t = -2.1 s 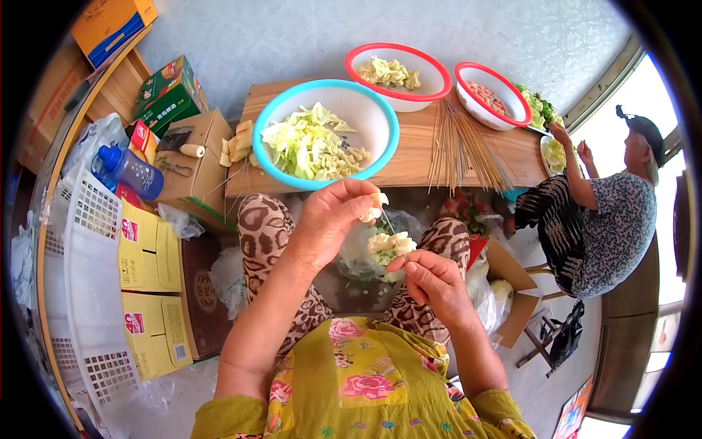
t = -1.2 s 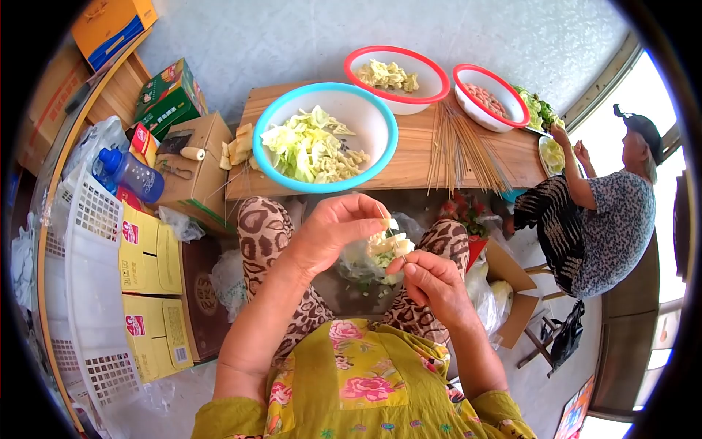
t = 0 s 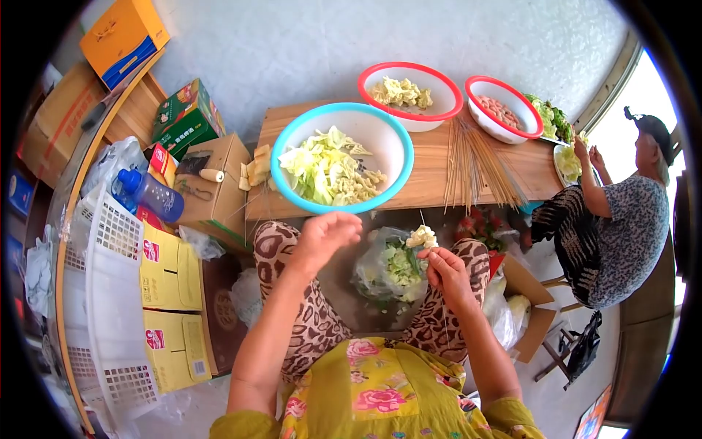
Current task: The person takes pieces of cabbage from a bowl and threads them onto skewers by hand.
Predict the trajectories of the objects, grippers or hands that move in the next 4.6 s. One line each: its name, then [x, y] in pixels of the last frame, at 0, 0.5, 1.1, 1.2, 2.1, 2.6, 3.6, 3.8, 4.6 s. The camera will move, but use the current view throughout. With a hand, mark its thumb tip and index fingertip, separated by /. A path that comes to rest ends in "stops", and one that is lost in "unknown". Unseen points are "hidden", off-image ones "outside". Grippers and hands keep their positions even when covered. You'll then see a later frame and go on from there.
skewer with cabbage pieces: [423, 238] [430, 240] [434, 246] [434, 246] [422, 247] [387, 260] [383, 266] stops
pale cabbage strip: hidden hidden hidden hidden [353, 198] [348, 227] [354, 231] stops
left hand: [352, 228]/[358, 223] [364, 170]/[366, 170] [382, 170]/[376, 173] [376, 172]/[372, 173] [347, 192]/[349, 190] [342, 222]/[341, 213] [344, 230]/[344, 223] stops
right hand: [433, 253]/[421, 257] [438, 256]/[427, 260] [443, 261]/[432, 265] [443, 261]/[431, 265] [432, 270]/[420, 272] [402, 287]/[392, 287] [398, 290]/[389, 291] stops

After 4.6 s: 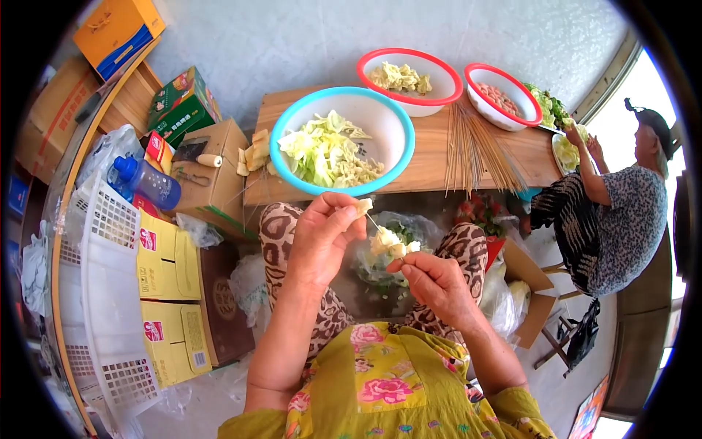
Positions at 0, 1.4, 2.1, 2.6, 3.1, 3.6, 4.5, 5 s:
skewer with cabbage pieces: [391, 244] [386, 249] [390, 242] [393, 241] [389, 239] [389, 244] [424, 222] [425, 222]
pale cabbage strip: [363, 206] [364, 215] [370, 216] [378, 227] [368, 227] [368, 233] [416, 209] hidden
left hand: [351, 209]/[351, 203] [356, 220]/[357, 213] [361, 218]/[362, 213] [384, 233]/[391, 217] [367, 212]/[376, 211] [372, 220]/[381, 219] [347, 164]/[353, 161] [365, 136]/[368, 132]
right hand: [406, 270]/[396, 270] [406, 271]/[394, 271] [403, 268]/[390, 272] [415, 257]/[395, 268] [416, 269]/[404, 267] [421, 272]/[406, 272] [439, 244]/[429, 247] [439, 240]/[430, 242]

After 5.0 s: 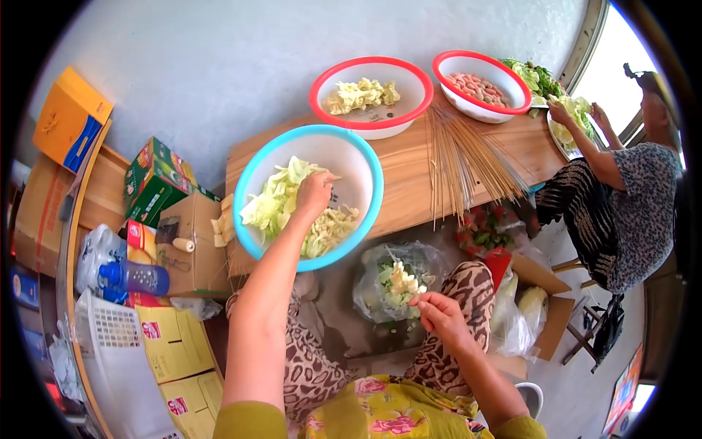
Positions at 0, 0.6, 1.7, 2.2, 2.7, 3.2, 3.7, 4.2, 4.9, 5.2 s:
skewer with cabbage pieces: [404, 284] [401, 279] [350, 354] [346, 353] [348, 357] [348, 362] stops
long pale cabbage strip: [330, 178] [337, 176] [297, 321] [293, 323] [292, 330] [290, 337] [288, 339] [282, 335] [286, 340] [288, 343]
left hand: [328, 184]/[331, 177] [333, 184]/[331, 179] [292, 319]/[293, 305] [287, 319]/[290, 307] [286, 329]/[288, 315] [291, 342]/[288, 326] [289, 343]/[281, 330] [280, 338]/[278, 326] [283, 344]/[278, 332] [287, 346]/[279, 335]
right hand: [421, 302]/[412, 305] [419, 300]/[410, 302] [382, 383]/[371, 378] [378, 383]/[367, 378] [380, 386]/[371, 381] [382, 391]/[371, 385] stops

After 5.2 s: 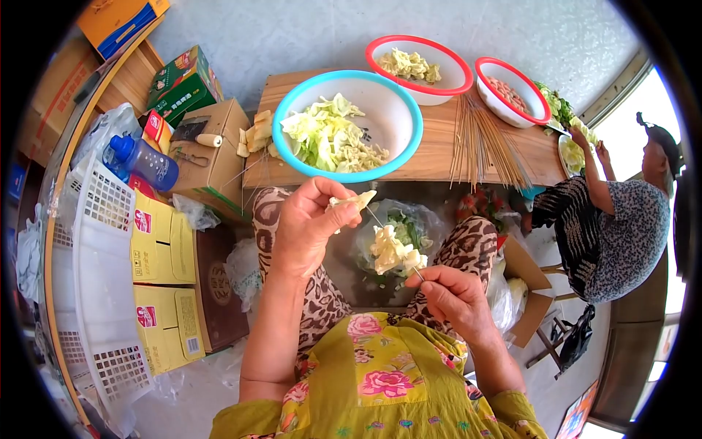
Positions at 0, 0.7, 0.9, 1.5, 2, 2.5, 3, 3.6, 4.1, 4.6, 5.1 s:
skewer with cabbage pieces: [395, 249] [393, 244] [392, 243] [401, 241] [407, 240] [420, 236] [426, 235] [432, 234] [431, 234] stops
long pale cabbage strip: [354, 203] [369, 212] [370, 211] [379, 211] [392, 213] [411, 218] hidden hidden hidden hidden hidden
ruffled pale cabbage piece: hidden hidden hidden hidden hidden hidden hidden hidden hidden [380, 150] [375, 137]
left hand: [354, 205]/[344, 197] [368, 217]/[361, 203] [376, 211]/[370, 200] [388, 218]/[381, 204] [397, 215]/[399, 206] [399, 204]/[404, 196] [370, 143]/[373, 139] [367, 149]/[372, 143] [355, 141]/[356, 139] [375, 154]/[383, 145] [374, 137]/[375, 130]

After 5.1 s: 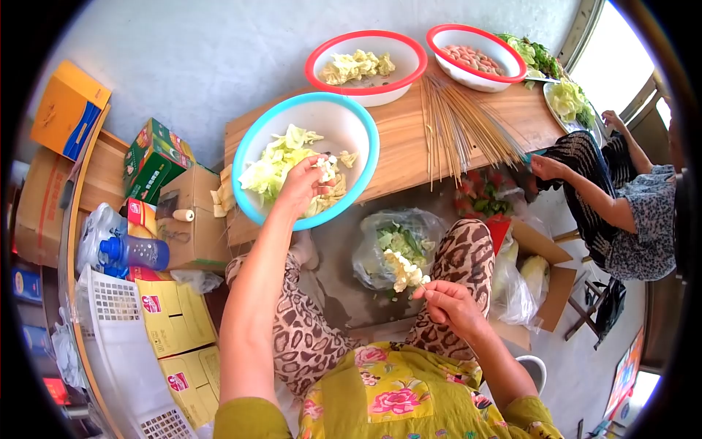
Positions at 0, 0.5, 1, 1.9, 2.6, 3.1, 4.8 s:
skewer with cabbage pieces: [405, 270] [399, 268] [375, 286] [350, 300] stops
ruffled pale cabbage piece: [327, 168] [321, 186] [298, 233] [281, 260] [291, 266] stops
left hand: [325, 170]/[326, 160] [312, 193]/[311, 177] [287, 238]/[287, 224] [273, 259]/[275, 245] [282, 264]/[287, 252] [280, 265]/[286, 253] [283, 269]/[285, 258]
right hand: [428, 294]/[417, 298] [429, 295]/[416, 298] [406, 315]/[394, 318] [383, 336]/[371, 333] stops

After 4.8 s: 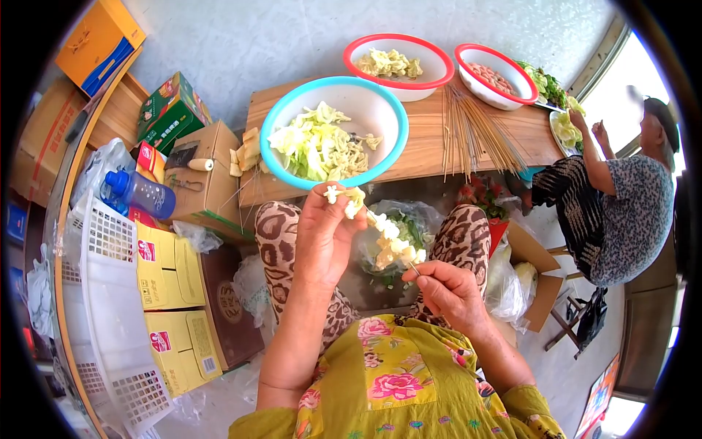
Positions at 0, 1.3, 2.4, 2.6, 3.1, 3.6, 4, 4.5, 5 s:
skewer with cabbage pieces: [393, 244] [392, 244] [388, 243] [387, 242] [386, 242] [393, 237] [391, 237] [391, 216] [377, 212]
ruffled pale cabbage piece: [350, 200] [352, 205] [350, 207] [349, 208] [348, 210] [362, 202] [366, 201] [376, 189] [363, 189]
left hand: [341, 197]/[343, 189] [344, 201]/[343, 192] [340, 204]/[340, 195] [340, 205]/[339, 195] [338, 207]/[336, 198] [330, 203]/[336, 183] [362, 210]/[372, 192] [364, 177]/[379, 176] [353, 180]/[365, 181]
right hand: [420, 280]/[407, 278] [420, 282]/[406, 281] [417, 281]/[403, 282] [416, 281]/[403, 280] [412, 282]/[399, 281] [424, 270]/[407, 273] [430, 264]/[412, 272] [426, 254]/[415, 255] [411, 245]/[399, 249]

